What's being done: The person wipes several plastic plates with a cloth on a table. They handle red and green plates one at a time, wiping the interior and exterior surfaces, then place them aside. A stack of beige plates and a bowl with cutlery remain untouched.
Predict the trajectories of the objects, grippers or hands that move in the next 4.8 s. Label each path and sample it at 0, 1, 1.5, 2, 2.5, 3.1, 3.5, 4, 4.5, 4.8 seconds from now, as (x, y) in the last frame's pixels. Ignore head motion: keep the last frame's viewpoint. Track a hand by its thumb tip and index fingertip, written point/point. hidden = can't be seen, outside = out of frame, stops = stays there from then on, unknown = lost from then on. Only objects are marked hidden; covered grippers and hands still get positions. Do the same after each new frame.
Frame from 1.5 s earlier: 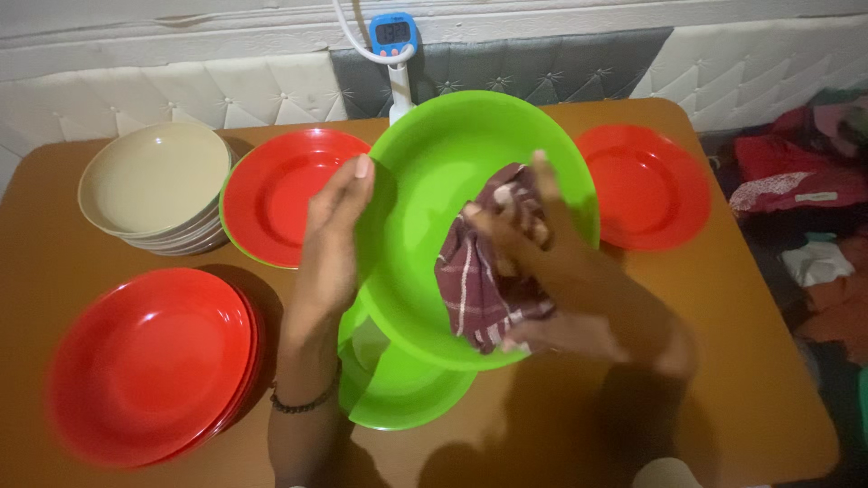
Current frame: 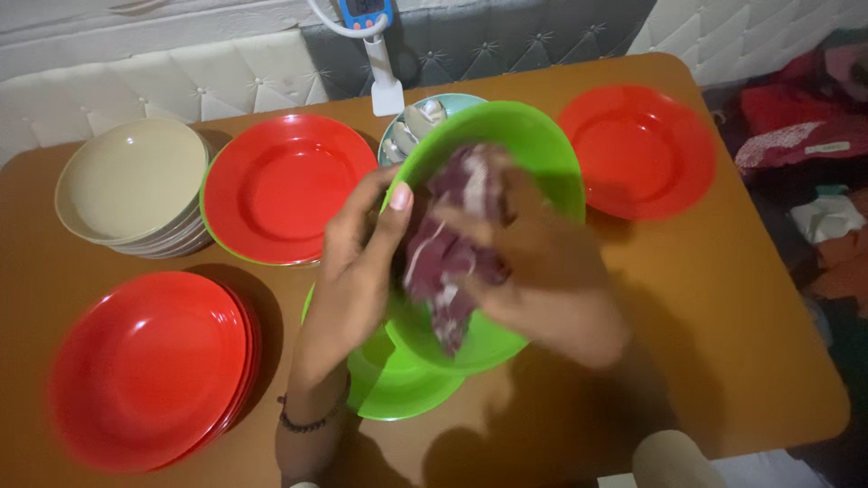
large green plastic bowl: (481, 237) (497, 240) (486, 239) (488, 245) (477, 234) (471, 233) (452, 200) (472, 192) (493, 257) (478, 217)
maroon and white checked cloth: (456, 244) (462, 256) (453, 266) (457, 266) (441, 253) (421, 241) (419, 213) (438, 199) (480, 205) (523, 274)
left hand: (400, 192)/(427, 177) (420, 188)/(441, 176) (411, 190)/(433, 177) (421, 192)/(440, 182) (397, 183)/(422, 170) (438, 254)/(403, 162) (405, 215)/(367, 141) (464, 258)/(389, 131) (472, 265)/(491, 178) (506, 316)/(550, 247)
right hand: (459, 272)/(437, 209) (466, 277)/(447, 214) (458, 299)/(430, 232) (458, 288)/(430, 234) (440, 283)/(415, 225) (423, 300)/(468, 112) (530, 139)/(593, 53) (546, 122)/(564, 105) (549, 168)/(553, 160) (552, 138)/(562, 129)

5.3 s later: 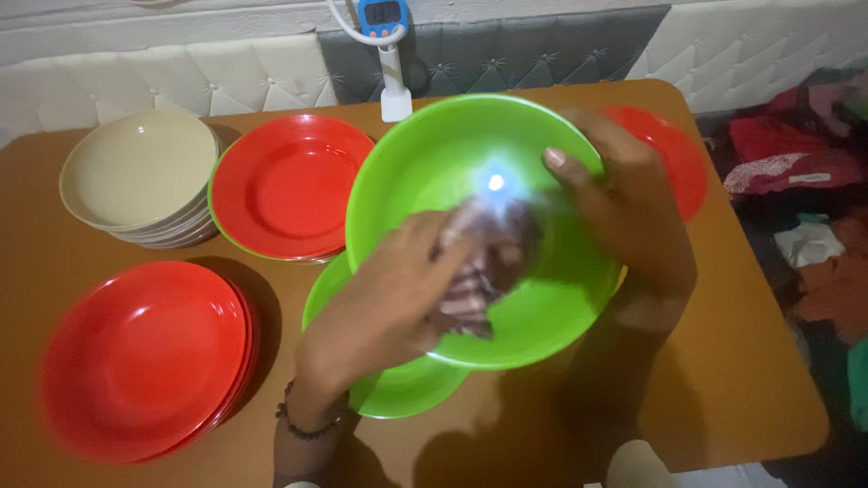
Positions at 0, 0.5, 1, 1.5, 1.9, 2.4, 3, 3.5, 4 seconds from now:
large green plastic bowl: (484, 230) (502, 225) (506, 246) (492, 256) (487, 250) (490, 240) (486, 254) (496, 250) (507, 256)
maroon and white checked cloth: (486, 264) (467, 265) (466, 249) (465, 224) (521, 274) (513, 268) (513, 269) (512, 276) (506, 282)
left hand: (465, 320)/(490, 211) (472, 333)/(481, 227) (466, 317)/(474, 227) (468, 296)/(479, 201) (491, 322)/(529, 251) (480, 323)/(518, 248) (482, 319)/(524, 242) (474, 331)/(521, 249) (475, 335)/(518, 255)
right hand: (549, 154)/(550, 131) (569, 155)/(569, 90) (574, 172)/(566, 111) (558, 179)/(551, 118) (557, 177)/(553, 115) (563, 162)/(558, 100) (552, 175)/(544, 118) (567, 172)/(561, 113) (578, 170)/(575, 109)

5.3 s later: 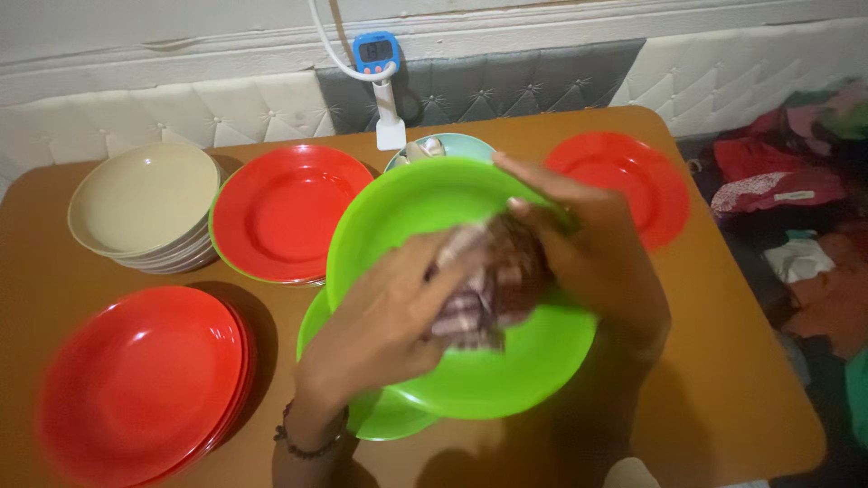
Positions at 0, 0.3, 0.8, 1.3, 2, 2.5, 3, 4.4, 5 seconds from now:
large green plastic bowl: (462, 287) (487, 273) (480, 280) (472, 301) (474, 287) (470, 296) (473, 291) (474, 284) (469, 292)
maroon and white checked cloth: (486, 281) (447, 286) (439, 259) (461, 267) (442, 256) (479, 279) (493, 306) (465, 257) (488, 288)
left hand: (458, 331)/(488, 252) (443, 346)/(453, 253) (439, 320)/(441, 227) (465, 332)/(464, 237) (446, 321)/(441, 222) (467, 339)/(481, 262) (445, 351)/(494, 282) (456, 317)/(475, 234) (469, 333)/(489, 268)
right hand: (516, 207)/(504, 155) (543, 193)/(532, 146) (538, 199)/(530, 152) (524, 218)/(509, 168) (526, 208)/(517, 156) (518, 216)/(506, 164) (524, 215)/(512, 167) (526, 205)/(517, 155) (521, 215)/(512, 166)

